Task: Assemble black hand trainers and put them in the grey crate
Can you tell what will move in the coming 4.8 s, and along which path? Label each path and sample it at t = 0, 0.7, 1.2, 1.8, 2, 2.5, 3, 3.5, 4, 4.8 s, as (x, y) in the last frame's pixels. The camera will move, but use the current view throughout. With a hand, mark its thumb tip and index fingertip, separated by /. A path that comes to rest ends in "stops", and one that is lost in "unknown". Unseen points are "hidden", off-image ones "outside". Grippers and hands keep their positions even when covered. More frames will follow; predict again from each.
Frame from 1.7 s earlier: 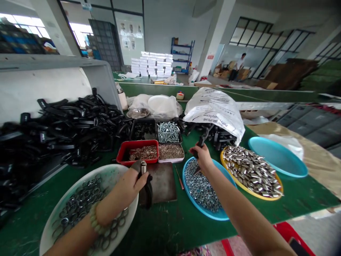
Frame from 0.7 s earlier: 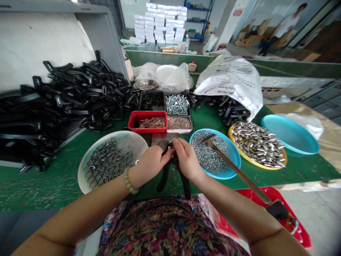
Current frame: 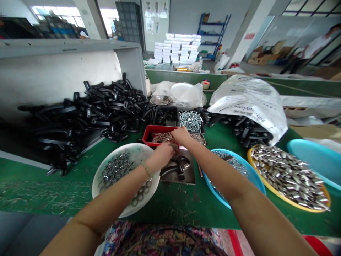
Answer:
wooden-handled hammer: (226, 159) (226, 159) (226, 159) (219, 177) (211, 176) (238, 179) (244, 184) stops
left hand: (174, 152)/(175, 152) (173, 139)/(176, 140) (177, 159)/(180, 155) (178, 172)/(181, 161) (176, 171)/(180, 158) (175, 172)/(182, 165) unknown
right hand: (174, 137)/(173, 138) (192, 159)/(191, 162) (202, 167)/(199, 159) (211, 170)/(207, 163) (202, 167)/(199, 160) (225, 168)/(225, 160) (198, 168)/(196, 168) (198, 160)/(191, 157) (194, 142)/(194, 141) (191, 144)/(189, 144)

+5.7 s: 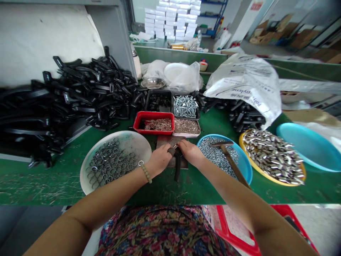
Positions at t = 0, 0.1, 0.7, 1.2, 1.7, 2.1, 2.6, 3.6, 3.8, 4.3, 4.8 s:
wooden-handled hammer: (234, 167) (234, 167) (234, 167) (234, 167) (234, 165) (198, 161) (195, 160) (213, 176) (211, 176) (213, 176) (206, 180)
left hand: (171, 154)/(171, 155) (171, 155)/(171, 156) (171, 160)/(173, 155) (171, 160)/(173, 155) (171, 160)/(173, 155) (170, 160)/(174, 154) (171, 161)/(174, 155) (185, 120)/(182, 122) (183, 122)/(183, 123) (177, 153)/(176, 152) (174, 161)/(177, 156)
right hand: (180, 146)/(178, 148) (180, 146)/(178, 148) (179, 142)/(178, 144) (178, 147)/(177, 149) (229, 162)/(231, 156) (195, 157)/(193, 145) (193, 156)/(191, 145) (208, 167)/(205, 157) (207, 168)/(205, 160) (207, 168)/(205, 160) (202, 172)/(199, 162)

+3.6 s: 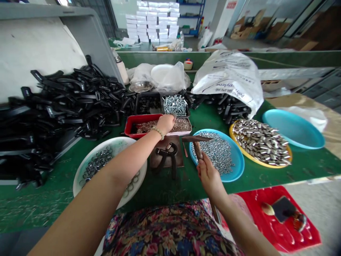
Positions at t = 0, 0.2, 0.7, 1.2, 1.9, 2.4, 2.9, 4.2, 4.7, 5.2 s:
black hand trainer: (168, 156) (168, 156) (171, 156) (171, 156) (170, 158) (171, 156) (171, 157) (167, 156) (172, 157) (175, 145)
wooden-handled hammer: (204, 169) (203, 169) (204, 169) (199, 173) (197, 172) (199, 171) (195, 172) (232, 168) stops
left hand: (175, 119)/(173, 122) (173, 122)/(174, 122) (171, 152)/(170, 152) (168, 160)/(171, 155) (168, 149)/(169, 147) (170, 152)/(169, 152) (167, 159)/(169, 154) (140, 123)/(140, 125) (158, 152)/(158, 148) (156, 165)/(158, 156)
right hand: (200, 162)/(198, 153) (200, 162)/(198, 155) (200, 163)/(198, 155) (195, 167)/(192, 158) (193, 167)/(190, 159) (194, 166)/(191, 157) (191, 168)/(188, 158) (173, 159)/(178, 160) (181, 154)/(182, 160) (177, 155)/(177, 150)

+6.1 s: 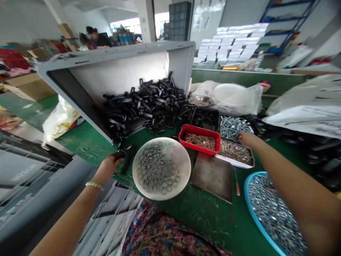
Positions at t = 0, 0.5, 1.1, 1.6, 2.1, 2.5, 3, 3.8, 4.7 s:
small black adjustment knob: hidden hidden (225, 153) (210, 178) (208, 196) (211, 201) (253, 213) (268, 225) (233, 199)
silver screw: hidden (242, 132) (234, 161) (217, 176) (200, 189) (209, 189) (249, 199) (262, 211) (225, 189)
left hand: (121, 159)/(120, 162) (200, 124)/(202, 125) (226, 154)/(224, 149) (214, 183)/(214, 179) (185, 181)/(188, 181) (181, 174)/(181, 171) (253, 208)/(250, 194) (262, 204)/(256, 198) (227, 189)/(238, 182)
right hand: (237, 129)/(234, 131) (241, 133)/(242, 132) (241, 168)/(240, 165) (218, 188)/(220, 174) (209, 196)/(207, 193) (214, 205)/(210, 197) (258, 225)/(251, 207) (274, 232)/(264, 217) (235, 202)/(231, 195)

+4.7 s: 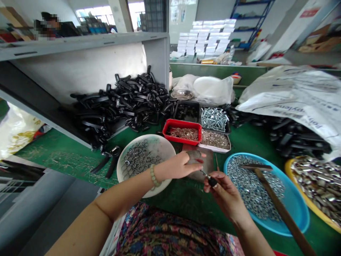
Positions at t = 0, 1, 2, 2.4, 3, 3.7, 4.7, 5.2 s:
wooden-handled hammer: (278, 203) (278, 203) (278, 203) (278, 203) (278, 203) (278, 203) (279, 195) (231, 181)
small black adjustment knob: (212, 182) (220, 172) (209, 191) (218, 195) hidden hidden hidden hidden
silver screw: (205, 174) (215, 163) hidden hidden hidden hidden hidden hidden
black plastic handle: hidden (141, 99) (198, 175) (202, 179) (197, 168) (200, 166) stops
left hand: (205, 174)/(214, 166) (144, 96)/(141, 90) (206, 183)/(204, 176) (213, 197)/(206, 177) (203, 175)/(201, 166) (197, 170)/(203, 160) stops
right hand: (214, 183)/(211, 178) (224, 175)/(222, 169) (218, 204)/(203, 193) (220, 197)/(218, 185) (208, 173)/(210, 173) (201, 137)/(197, 136) (260, 179)/(268, 174) (224, 173)/(219, 162)

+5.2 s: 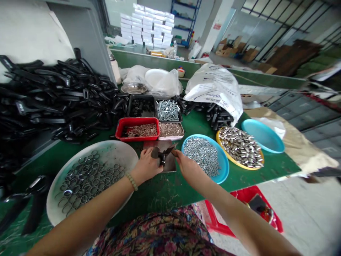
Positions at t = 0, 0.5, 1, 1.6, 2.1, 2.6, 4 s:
wooden-handled hammer: (184, 167) (227, 169) stops
black plastic handle: (161, 159) (160, 153) (163, 153) (160, 157) (161, 158) (166, 160) (155, 188)
silver metal spring: hidden hidden hidden (171, 152) (168, 154) (165, 146) (164, 156)
black plastic handle: hidden hidden hidden hidden hidden (185, 109) (185, 191)
left hand: (160, 165)/(162, 155) (157, 143)/(165, 145) (170, 151)/(163, 141) (167, 155)/(162, 146) (168, 160)/(165, 144) (171, 153)/(170, 151) (167, 165)/(162, 165)
right hand: (180, 160)/(176, 151) (231, 142)/(228, 141) unknown

